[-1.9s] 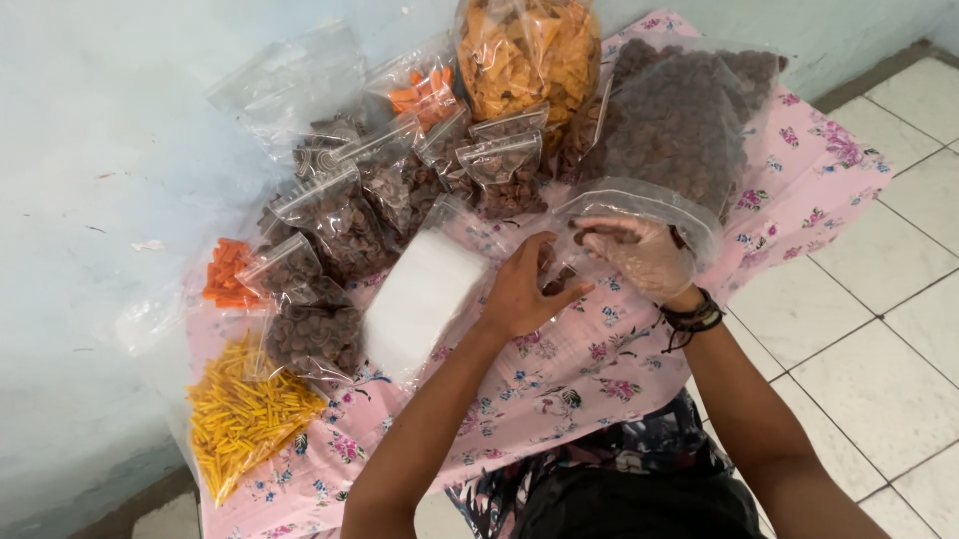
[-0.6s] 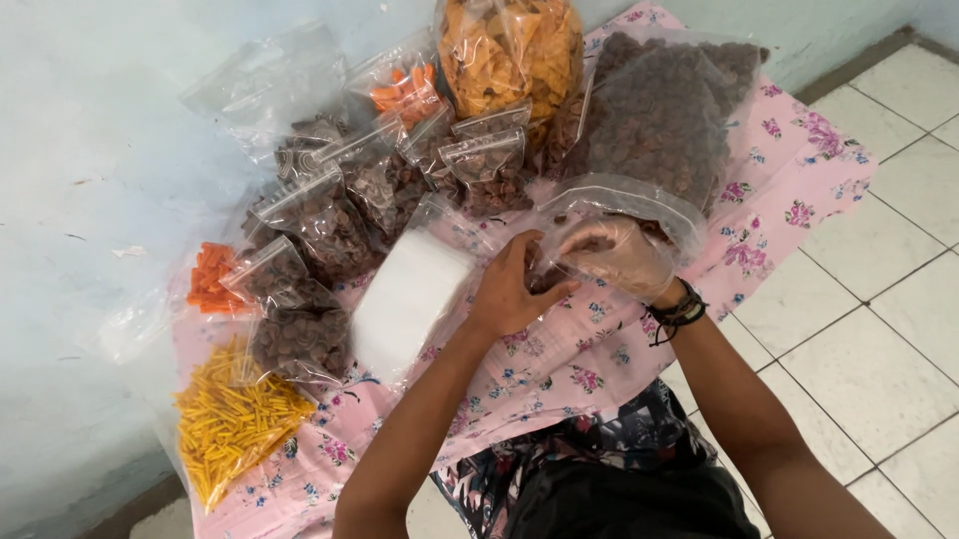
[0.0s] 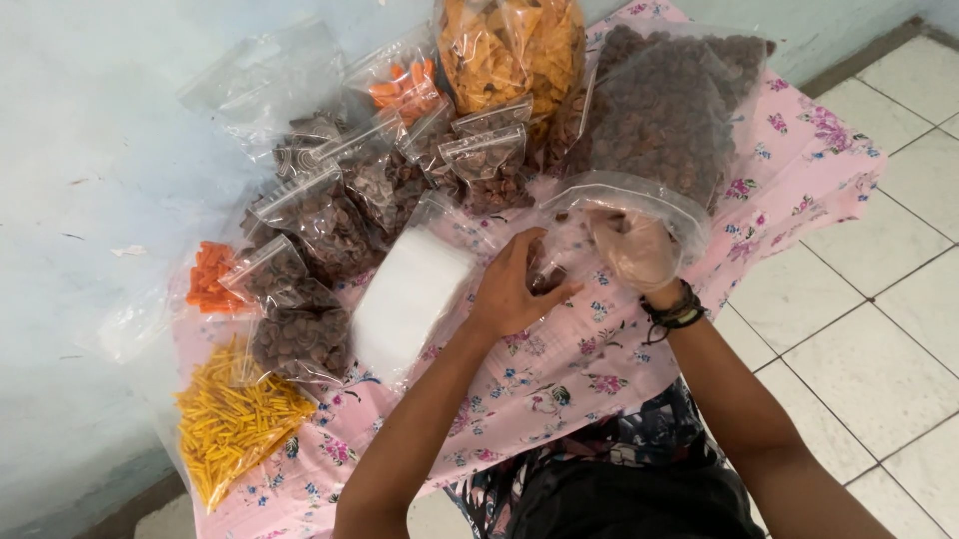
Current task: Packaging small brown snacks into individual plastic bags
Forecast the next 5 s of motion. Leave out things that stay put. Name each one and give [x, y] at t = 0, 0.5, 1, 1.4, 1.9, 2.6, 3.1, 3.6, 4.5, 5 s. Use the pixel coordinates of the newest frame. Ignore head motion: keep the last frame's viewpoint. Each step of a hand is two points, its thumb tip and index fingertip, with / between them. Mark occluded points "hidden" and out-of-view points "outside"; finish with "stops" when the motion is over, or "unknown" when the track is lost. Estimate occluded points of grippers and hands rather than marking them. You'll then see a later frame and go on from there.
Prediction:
small clear zip bag: [550, 262] [511, 252] [521, 262] [529, 268] [552, 264] stops
left hand: [577, 293]/[545, 234] [524, 268]/[494, 202] [544, 290]/[512, 212] [564, 297]/[518, 221] [576, 287]/[555, 225] [571, 290]/[551, 228] stops
right hand: [585, 228]/[579, 210] [559, 244]/[549, 227] [549, 239]/[545, 219] [560, 249]/[554, 232] [577, 227]/[566, 217] [562, 253]/[561, 233] [559, 255]/[565, 229] [562, 245]/[563, 232] [575, 224]/[580, 213] [580, 232]/[581, 215]

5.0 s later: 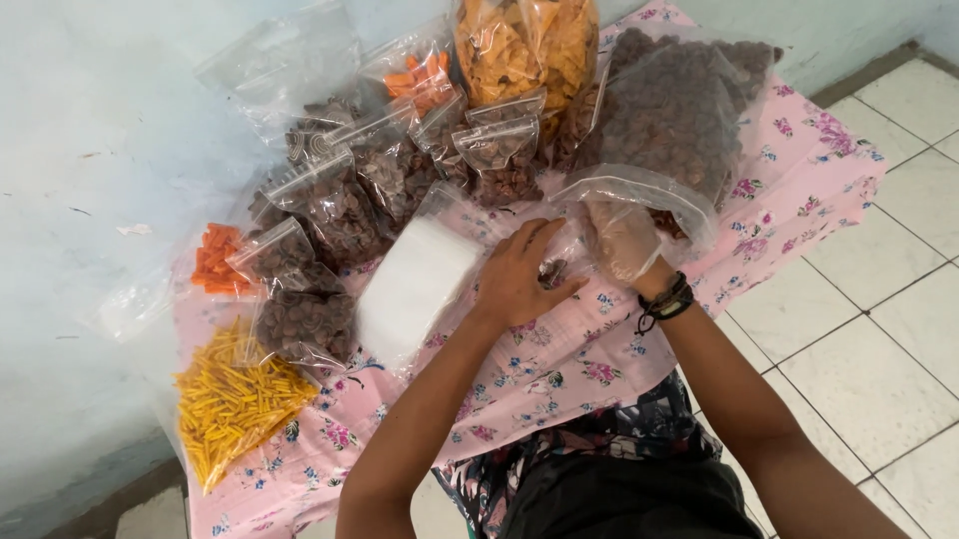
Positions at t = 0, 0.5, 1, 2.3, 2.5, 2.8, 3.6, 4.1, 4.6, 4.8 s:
handful of small brown snacks: hidden [584, 225] [587, 229] [581, 231] [578, 234] [576, 235] [598, 213] [605, 230] [598, 232] [597, 231]
right hand: [585, 227]/[586, 211] [573, 229]/[572, 209] [568, 229]/[564, 215] [566, 231]/[562, 217] [564, 231]/[555, 217] [562, 235]/[555, 221] [581, 213]/[583, 205] [571, 245]/[569, 231] stops

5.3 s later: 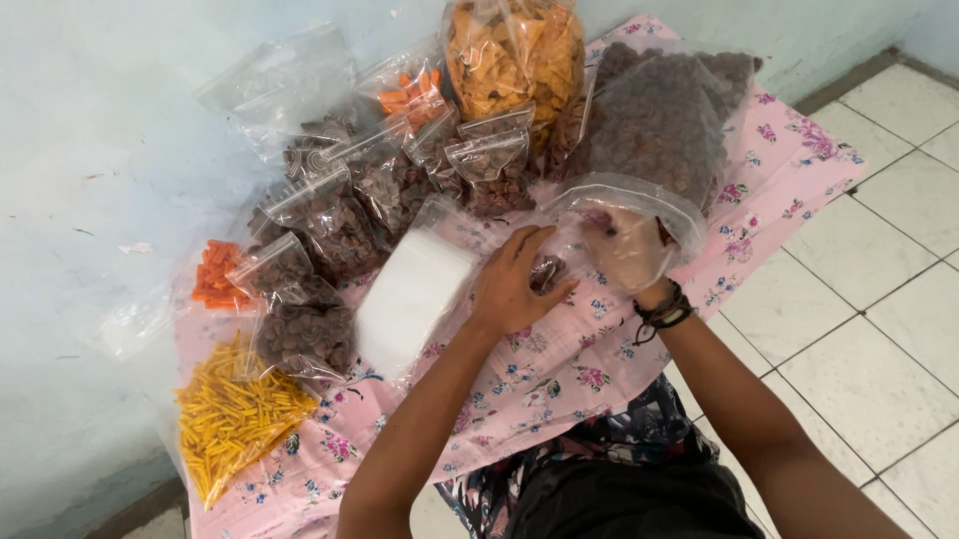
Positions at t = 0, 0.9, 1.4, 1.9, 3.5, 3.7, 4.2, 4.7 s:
right hand: [576, 234]/[577, 210] [555, 236]/[552, 218] [547, 249]/[541, 226] [558, 234]/[555, 223] [662, 229]/[603, 206] [590, 235]/[578, 223] [591, 224]/[595, 205] [583, 220]/[578, 204]

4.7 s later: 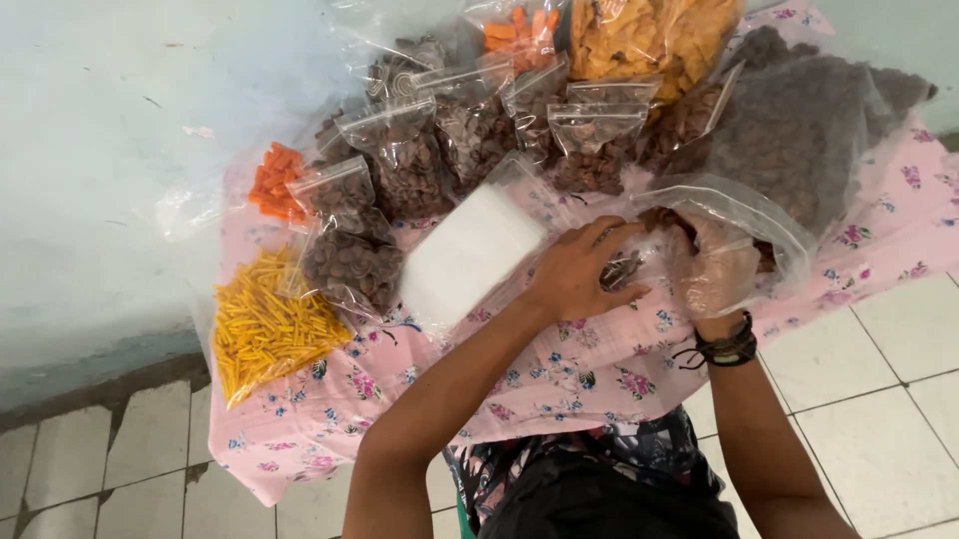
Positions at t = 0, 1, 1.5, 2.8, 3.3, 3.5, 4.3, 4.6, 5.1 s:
small clear zip bag: [628, 264] [624, 260] [625, 259] [624, 260] [625, 261] [626, 260] [625, 258] [599, 245] [632, 266]
left hand: [642, 295]/[644, 226] [640, 286]/[635, 217] [641, 287]/[636, 218] [640, 288]/[637, 223] [642, 287]/[638, 223] [644, 288]/[639, 223] [640, 286]/[637, 219] [624, 279]/[604, 192] [637, 303]/[643, 223]
right hand: [673, 224]/[674, 204] [657, 242]/[657, 226] [646, 245]/[645, 232] [639, 240]/[632, 218] [652, 235]/[655, 226] [652, 234]/[661, 225] [667, 233]/[659, 210] [675, 219]/[677, 205] [670, 237]/[680, 216]

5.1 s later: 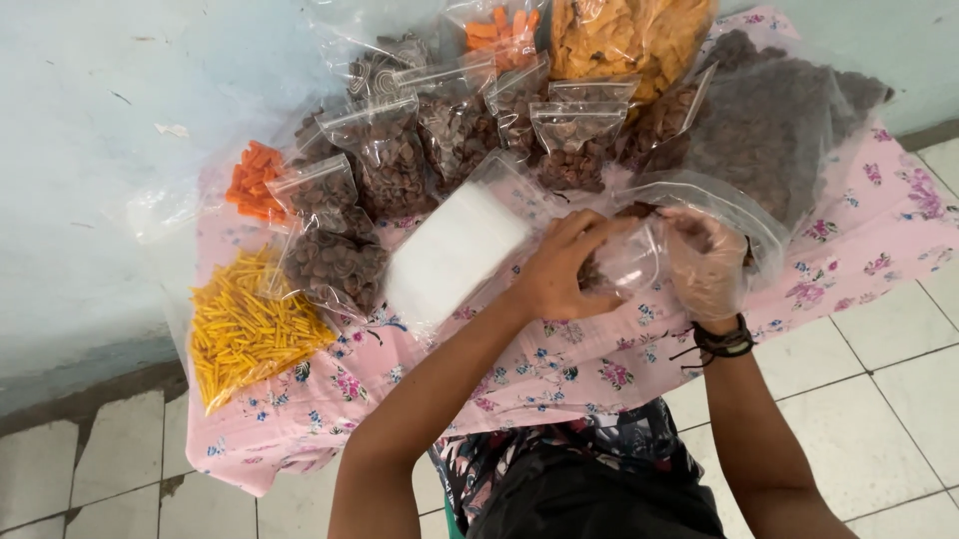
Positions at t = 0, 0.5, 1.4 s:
right hand: [654, 232]/[663, 212] [669, 226]/[665, 218] [625, 241]/[620, 215]

